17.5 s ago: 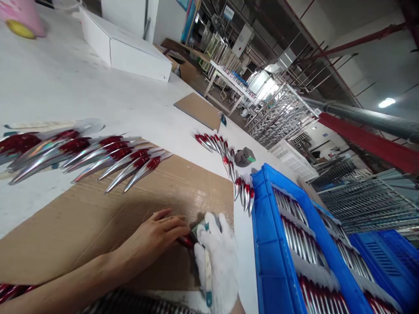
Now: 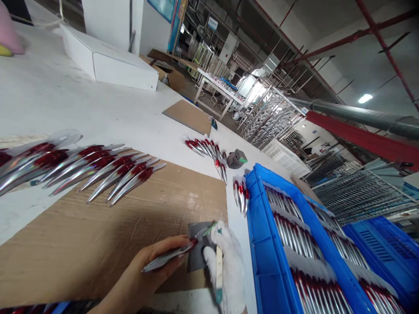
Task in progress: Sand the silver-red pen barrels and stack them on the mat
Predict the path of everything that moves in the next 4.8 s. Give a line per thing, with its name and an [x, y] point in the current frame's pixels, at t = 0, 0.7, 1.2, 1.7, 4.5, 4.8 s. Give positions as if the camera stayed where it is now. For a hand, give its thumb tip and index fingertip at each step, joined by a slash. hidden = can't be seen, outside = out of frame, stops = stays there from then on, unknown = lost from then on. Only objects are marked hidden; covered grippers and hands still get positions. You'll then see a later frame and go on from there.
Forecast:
silver-red pen barrel: [173, 255] [171, 265] [173, 266] [175, 240] [167, 250] [165, 255]
gray-green sanding sponge: [211, 234] [201, 212] [221, 211] [220, 229] [238, 224] [238, 224]
cream stick tool with teal ends: [219, 264] [208, 231] [228, 232] [227, 257] [223, 236] [221, 233]
left hand: [177, 260]/[187, 247] [176, 273]/[191, 260] [177, 276]/[190, 263] [182, 238]/[186, 236] [177, 253]/[178, 261] [182, 259]/[172, 266]
right hand: [213, 244]/[215, 227] [204, 225]/[200, 215] [213, 208]/[213, 203] [208, 243]/[208, 226] [212, 229]/[211, 233] [207, 227]/[205, 234]

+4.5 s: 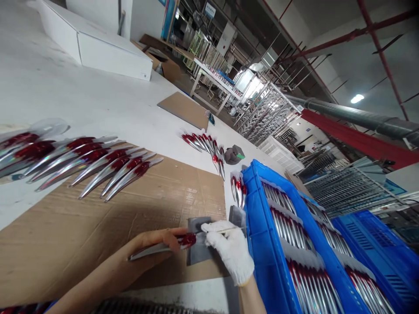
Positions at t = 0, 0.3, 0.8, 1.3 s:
silver-red pen barrel: [168, 245] [165, 250] [164, 254] [163, 254]
left hand: [178, 248]/[179, 256] [182, 254]/[172, 261] [181, 258]/[169, 268] [181, 258]/[169, 270]
right hand: [212, 223]/[210, 228] [206, 222]/[205, 229] [203, 229]/[199, 232] [205, 232]/[197, 235]

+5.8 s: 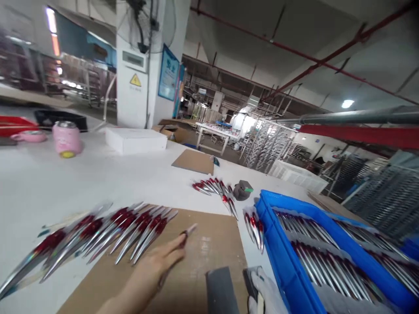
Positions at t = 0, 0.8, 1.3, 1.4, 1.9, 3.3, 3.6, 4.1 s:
silver-red pen barrel: [249, 225] [246, 220] [236, 217] [230, 222] outside outside [200, 293] [199, 294]
gray-green sanding sponge: hidden hidden [254, 276] [253, 280] [239, 305] outside [242, 301] hidden
cream stick tool with teal ends: hidden hidden [256, 303] [255, 304] outside outside outside hidden

